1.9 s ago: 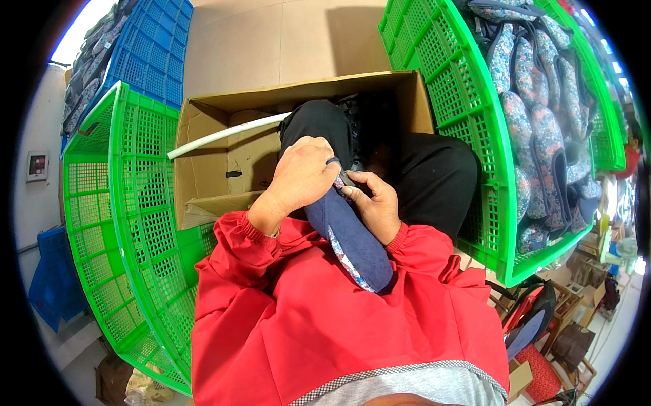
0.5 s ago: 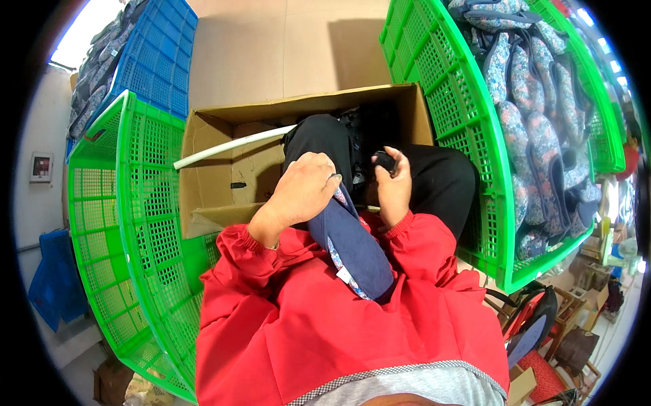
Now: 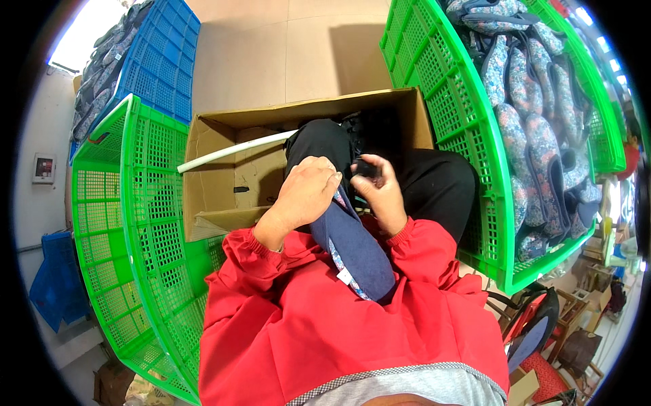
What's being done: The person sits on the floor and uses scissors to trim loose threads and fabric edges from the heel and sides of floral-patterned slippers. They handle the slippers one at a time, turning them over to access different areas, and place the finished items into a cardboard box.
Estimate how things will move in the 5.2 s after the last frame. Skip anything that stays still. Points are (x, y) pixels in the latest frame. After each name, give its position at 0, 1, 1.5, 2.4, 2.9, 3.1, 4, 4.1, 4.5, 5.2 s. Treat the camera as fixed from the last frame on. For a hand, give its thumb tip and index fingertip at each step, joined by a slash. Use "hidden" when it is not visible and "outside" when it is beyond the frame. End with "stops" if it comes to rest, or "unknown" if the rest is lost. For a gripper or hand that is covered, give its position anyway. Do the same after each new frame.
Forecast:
floral slipper with navy lining: (350, 240) (351, 218) (376, 199) (354, 188) (332, 174) (338, 173) (335, 167) (334, 165) (321, 165) (321, 152)
small black thread scissors: (365, 170) (371, 186) hidden hidden hidden hidden (347, 138) (346, 137) (339, 146) (341, 155)
left hand: (337, 176)/(333, 180) (328, 214)/(331, 209) (374, 231)/(368, 226) (335, 177)/(339, 181) (308, 170)/(304, 175) (313, 173)/(308, 176) (336, 202)/(318, 194) (334, 200)/(317, 193) (307, 186)/(297, 182) (301, 174)/(299, 154)
right hand: (355, 182)/(362, 161) (360, 195)/(363, 196) (390, 181)/(387, 174) (357, 209)/(358, 187) (323, 185)/(328, 177) (325, 177)/(329, 171) (323, 153)/(324, 151) (323, 151)/(325, 150) (320, 148)/(327, 147) (317, 168)/(328, 152)

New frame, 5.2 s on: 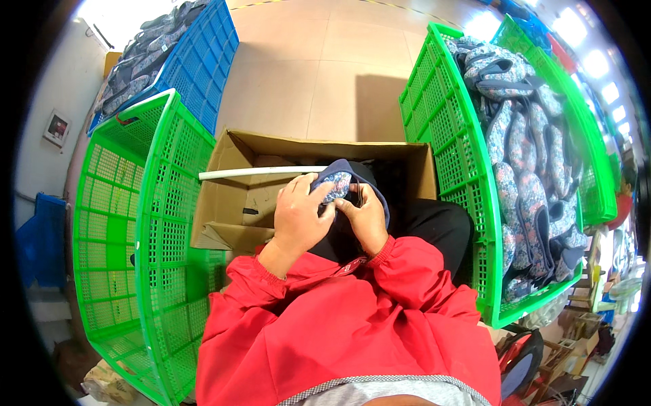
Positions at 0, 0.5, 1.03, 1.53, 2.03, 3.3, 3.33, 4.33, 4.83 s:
floral slipper with navy lining: (344, 187) (348, 195) (342, 192) (337, 192) (334, 196) (321, 218) (320, 218) (360, 214) (95, 178)
small black thread scissors: (359, 193) (390, 194) hidden hidden hidden hidden hidden (430, 201) (403, 213)
left hand: (325, 203)/(327, 185) (334, 205)/(335, 187) (328, 183)/(330, 168) (315, 169)/(312, 168) (312, 168)/(309, 170) (294, 174)/(283, 155) (293, 174)/(283, 156) (312, 210)/(310, 192) (131, 212)/(102, 214)
right hand: (337, 201)/(347, 189) (373, 200)/(381, 185) (366, 211)/(364, 193) (357, 212)/(355, 194) (358, 217)/(355, 202) (365, 228)/(358, 214) (362, 231)/(355, 218) (412, 194)/(407, 196) (399, 203)/(395, 201)

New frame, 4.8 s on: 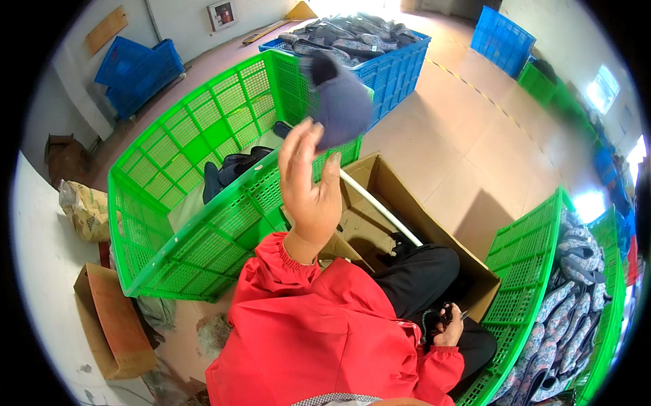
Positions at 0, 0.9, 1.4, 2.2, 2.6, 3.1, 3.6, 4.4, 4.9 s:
floral slipper with navy lining: (544, 320) (544, 320) (544, 320) (541, 374) (470, 292) (416, 291) (419, 300) (430, 307) (429, 307)
small black thread scissors: (454, 316) (437, 303) (434, 300) (430, 294) (443, 309) (448, 317) (450, 311) stops
left hand: (336, 154)/(318, 129) (458, 288)/(470, 284) (489, 355)/(507, 362) (536, 361)/(539, 365) (455, 303)/(466, 303) (392, 320)/(397, 315) (433, 294)/(436, 287) (442, 301)/(444, 299) (442, 301)/(443, 299)
right hand: (457, 307)/(455, 304) (436, 300)/(431, 290) (433, 294)/(427, 288) (424, 292)/(422, 286) (439, 305)/(436, 300) (438, 309)/(440, 303) (456, 313)/(454, 306) (455, 309)/(457, 310) (457, 304)/(456, 308)

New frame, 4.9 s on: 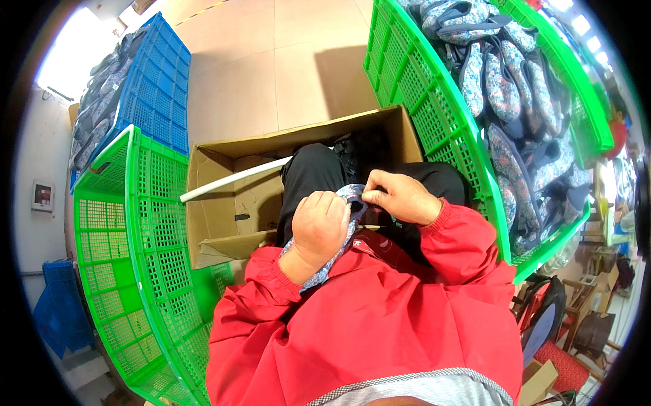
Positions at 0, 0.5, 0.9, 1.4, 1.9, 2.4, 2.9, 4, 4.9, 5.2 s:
floral slipper with navy lining: (332, 235) (326, 242) (309, 243) (314, 241) (319, 243) (319, 245) (319, 246) (320, 245) (328, 246) (328, 246)
small black thread scissors: (364, 200) (376, 192) (367, 191) (366, 183) (372, 218) (367, 212) (361, 207) (360, 205) (355, 206) (350, 211)
left hand: (346, 207)/(343, 206) (341, 209)/(340, 200) (322, 214)/(334, 200) (350, 208)/(348, 206) (360, 195)/(357, 200) (363, 195)/(358, 198) (365, 198)/(359, 200) (369, 196)/(360, 198) (338, 222)/(333, 215) (337, 218)/(333, 216)
right hand: (366, 190)/(372, 192) (366, 198)/(363, 186) (353, 189)/(355, 187) (354, 184)/(353, 185) (380, 219)/(373, 221) (371, 213)/(370, 220) (367, 207)/(368, 216) (368, 206)/(366, 213) (362, 207)/(364, 206) (360, 214)/(363, 207)

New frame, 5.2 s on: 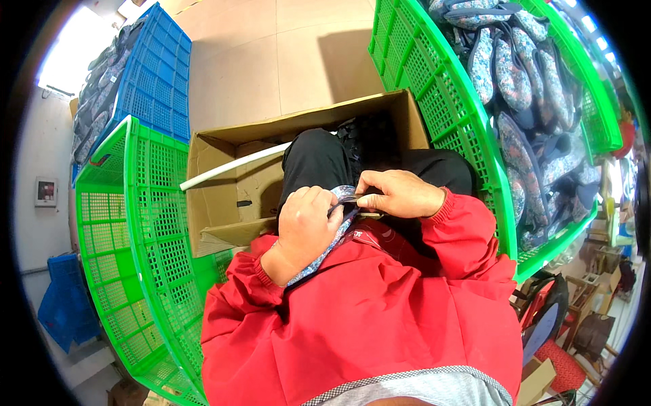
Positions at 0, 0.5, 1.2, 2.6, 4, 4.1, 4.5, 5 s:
floral slipper with navy lining: (328, 235) (325, 235) (324, 237) (355, 207) (344, 219) (336, 210) (331, 195) (328, 192)
small black thread scissors: (351, 200) (351, 199) (358, 192) hidden hidden hidden (378, 183) (362, 195)
left hand: (338, 207)/(332, 205) (336, 206)/(331, 203) (335, 206)/(330, 202) (344, 179)/(351, 146) (336, 207)/(345, 185) (333, 195)/(337, 174) (336, 178)/(335, 179) (327, 175)/(313, 184)
right hand: (361, 202)/(365, 195) (362, 204)/(365, 191) (361, 194)/(367, 187) (377, 166)/(373, 151) (339, 185)/(331, 181) (340, 186)/(338, 183) (363, 190)/(358, 188) (347, 211)/(350, 199)

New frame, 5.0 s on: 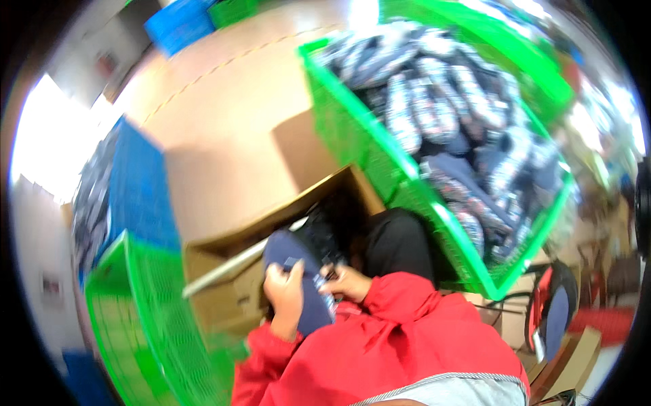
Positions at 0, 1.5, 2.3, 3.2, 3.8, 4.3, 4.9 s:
floral slipper with navy lining: (301, 280) (298, 267) stops
left hand: (296, 266)/(287, 277) (290, 264)/(299, 276) (319, 269)/(317, 270) (316, 267)/(312, 255) stops
right hand: (321, 291)/(322, 280) (307, 278)/(316, 276) stops

